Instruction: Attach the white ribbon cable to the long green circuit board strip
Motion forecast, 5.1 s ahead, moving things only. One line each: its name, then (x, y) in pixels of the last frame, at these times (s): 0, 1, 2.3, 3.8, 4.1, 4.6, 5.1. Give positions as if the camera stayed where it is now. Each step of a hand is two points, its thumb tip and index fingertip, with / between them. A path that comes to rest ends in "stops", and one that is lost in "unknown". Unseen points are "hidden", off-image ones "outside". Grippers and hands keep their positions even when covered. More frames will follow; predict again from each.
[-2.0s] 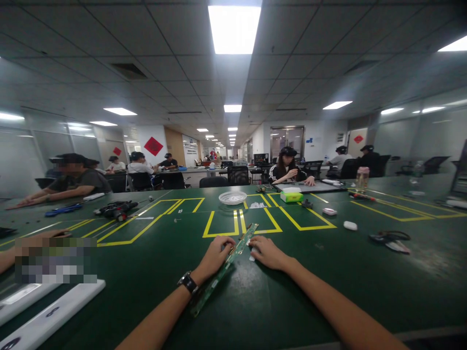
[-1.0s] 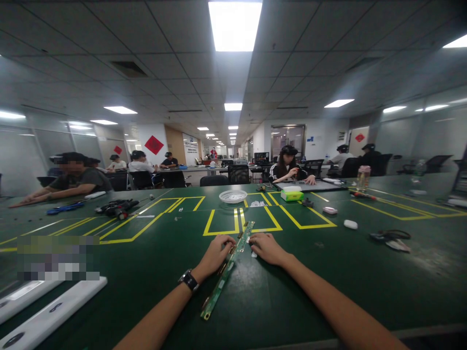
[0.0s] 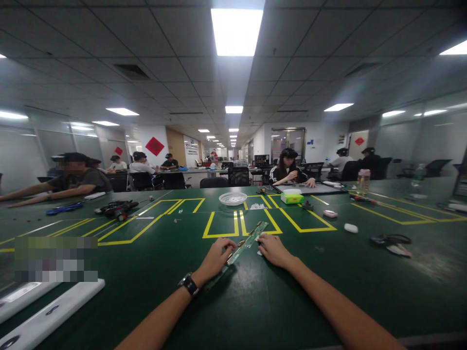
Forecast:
long green circuit board strip: (239, 250) (237, 245) (232, 277) (230, 269) stops
white ribbon cable with blue end: (260, 253) (247, 270) (261, 269) (259, 277) stops
left hand: (232, 246)/(237, 250) (233, 260)/(239, 252) (235, 258)/(236, 241) (238, 243)/(239, 241) stops
right hand: (259, 247)/(256, 243) (245, 265)/(237, 258) (250, 256)/(250, 252) (241, 249)/(245, 258) stops

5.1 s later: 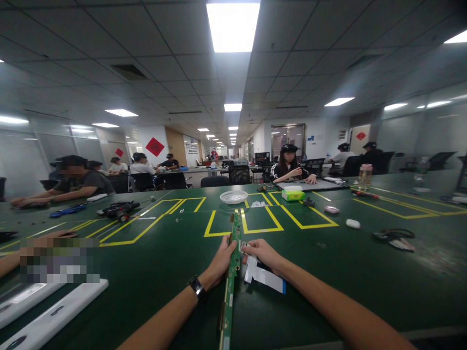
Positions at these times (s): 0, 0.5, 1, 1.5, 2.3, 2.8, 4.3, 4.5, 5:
long green circuit board strip: (233, 266) (232, 267) (234, 267) (234, 271) (242, 252) (235, 254) (235, 252) (228, 265) (228, 263)
white ribbon cable with blue end: (261, 274) (261, 275) (261, 275) (264, 278) (271, 255) (262, 258) (258, 251) (252, 260) (252, 259)
left hand: (237, 240)/(237, 239) (238, 241)/(238, 239) (238, 242)/(237, 240) (242, 247)/(244, 244) (223, 232)/(226, 230) (229, 237)/(232, 232) (231, 243)/(235, 242) stops
right hand: (241, 247)/(244, 256) (242, 248)/(245, 257) (241, 248)/(244, 258) (242, 252)/(245, 262) (263, 232)/(266, 240) (257, 248)/(254, 248) (261, 245)/(255, 243) (253, 254)/(246, 251) (254, 252)/(246, 250)

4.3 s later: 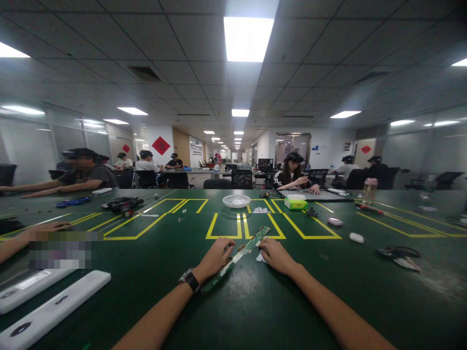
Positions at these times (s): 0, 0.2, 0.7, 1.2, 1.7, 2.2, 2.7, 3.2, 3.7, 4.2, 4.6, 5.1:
long green circuit board strip: (237, 257) (230, 269) (230, 267) (233, 263) (237, 260) (237, 261) (230, 271) (226, 269) (234, 259) (240, 255) stops
white ribbon cable with blue end: (260, 258) (254, 267) (254, 266) (257, 263) (259, 260) (259, 259) (253, 266) (249, 273) (253, 273) (255, 273) stops
left hand: (234, 247)/(237, 247) (234, 247)/(237, 247) (234, 249)/(238, 248) (233, 247)/(237, 248) (233, 247)/(237, 247) (232, 246)/(236, 247) (233, 247)/(237, 249) (233, 248)/(237, 249) (240, 266)/(243, 253) stops
right hand: (263, 252)/(257, 250) (255, 260)/(247, 257) (256, 259)/(248, 255) (259, 256)/(252, 254) (262, 254)/(255, 251) (262, 253)/(254, 250) (255, 260)/(246, 256) (251, 265)/(241, 262) (252, 263)/(246, 264) (250, 261)/(250, 254) stops

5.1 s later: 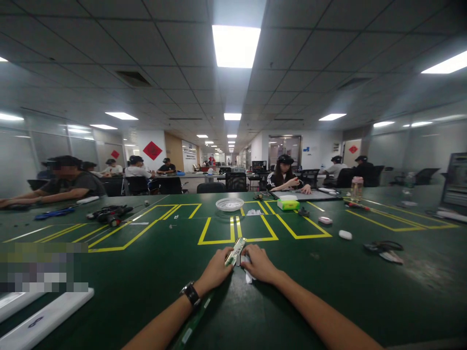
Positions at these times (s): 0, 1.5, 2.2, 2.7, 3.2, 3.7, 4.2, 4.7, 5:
long green circuit board strip: (229, 261) (216, 280) (219, 281) (229, 280) (232, 275) (238, 257) (224, 275) (218, 281) (230, 263)
white ribbon cable with blue end: (249, 277) (243, 292) (252, 292) (258, 269) (262, 263) (261, 256) (248, 266) (242, 275) (255, 260)
left hand: (231, 266)/(235, 251) (228, 248)/(230, 246) (234, 252)/(237, 251) (219, 241)/(222, 240) (217, 240)/(220, 237) (217, 241)/(219, 236) (214, 240)/(217, 237) (219, 245)/(223, 245) (220, 246)/(223, 247)
right hand: (244, 263)/(242, 256) (234, 261)/(237, 267) (235, 260)/(240, 269) (249, 247)/(252, 254) (257, 249)/(255, 252) (261, 246)/(259, 249) (248, 259)/(243, 259) (243, 265)/(234, 263) (254, 253)/(249, 253)

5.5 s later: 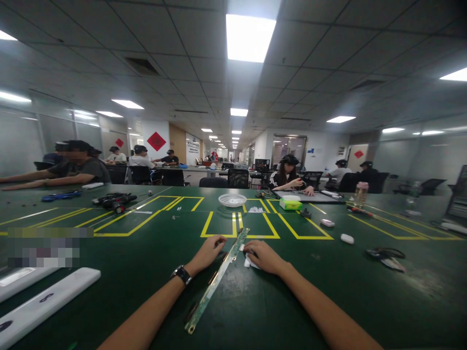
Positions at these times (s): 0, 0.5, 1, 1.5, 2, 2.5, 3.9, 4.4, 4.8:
long green circuit board strip: (224, 267) (215, 271) (228, 265) (229, 262) (228, 282) (227, 283) (220, 274) (223, 276) (225, 275)
white ribbon cable with blue end: (249, 262) (240, 273) (255, 255) (250, 261) (253, 271) (251, 273) (257, 283) (252, 286) (253, 284)
left hand: (224, 243)/(227, 243) (224, 244)/(228, 243) (226, 247)/(227, 243) (235, 261)/(238, 259) (236, 257)/(233, 244) (234, 258)/(238, 243) (229, 236)/(230, 241) (235, 240)/(234, 243) (236, 242)/(235, 243)
right hand: (247, 257)/(239, 255) (241, 264)/(230, 262) (256, 249)/(250, 248) (252, 254)/(244, 253) (248, 259)/(243, 255) (245, 261)/(245, 253) (240, 257)/(241, 255) stops

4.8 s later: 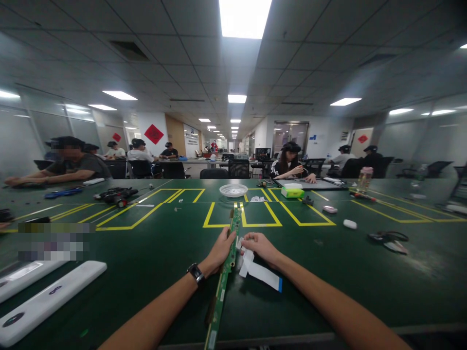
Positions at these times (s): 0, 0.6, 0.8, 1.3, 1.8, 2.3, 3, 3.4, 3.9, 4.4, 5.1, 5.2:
long green circuit board strip: (228, 262) (229, 265) (227, 266) (229, 264) (231, 260) (242, 247) (238, 255) (245, 242) (263, 254) (245, 264) (235, 251) (240, 245)
white ribbon cable with blue end: (256, 270) (260, 274) (258, 276) (260, 275) (262, 265) (275, 249) (260, 246) (267, 240) (290, 235) (261, 250) (260, 245) (266, 241)
left hand: (238, 231)/(237, 232) (241, 239)/(242, 236) (241, 236)/(243, 235) (242, 237)/(243, 235) (234, 228)/(240, 232) (224, 224)/(226, 221) (222, 228)/(226, 224) (224, 225)/(228, 224) (226, 226)/(230, 227) (229, 231)/(232, 231) stops
right hand: (241, 242)/(244, 243) (242, 248)/(244, 247) (242, 247)/(244, 247) (241, 247)/(245, 253) (245, 237)/(246, 245) (267, 230)/(266, 233) (258, 240)/(251, 237) (266, 233)/(263, 232) (265, 231)/(262, 231) (255, 238)/(252, 240) (259, 234)/(258, 237) (265, 232)/(263, 236)

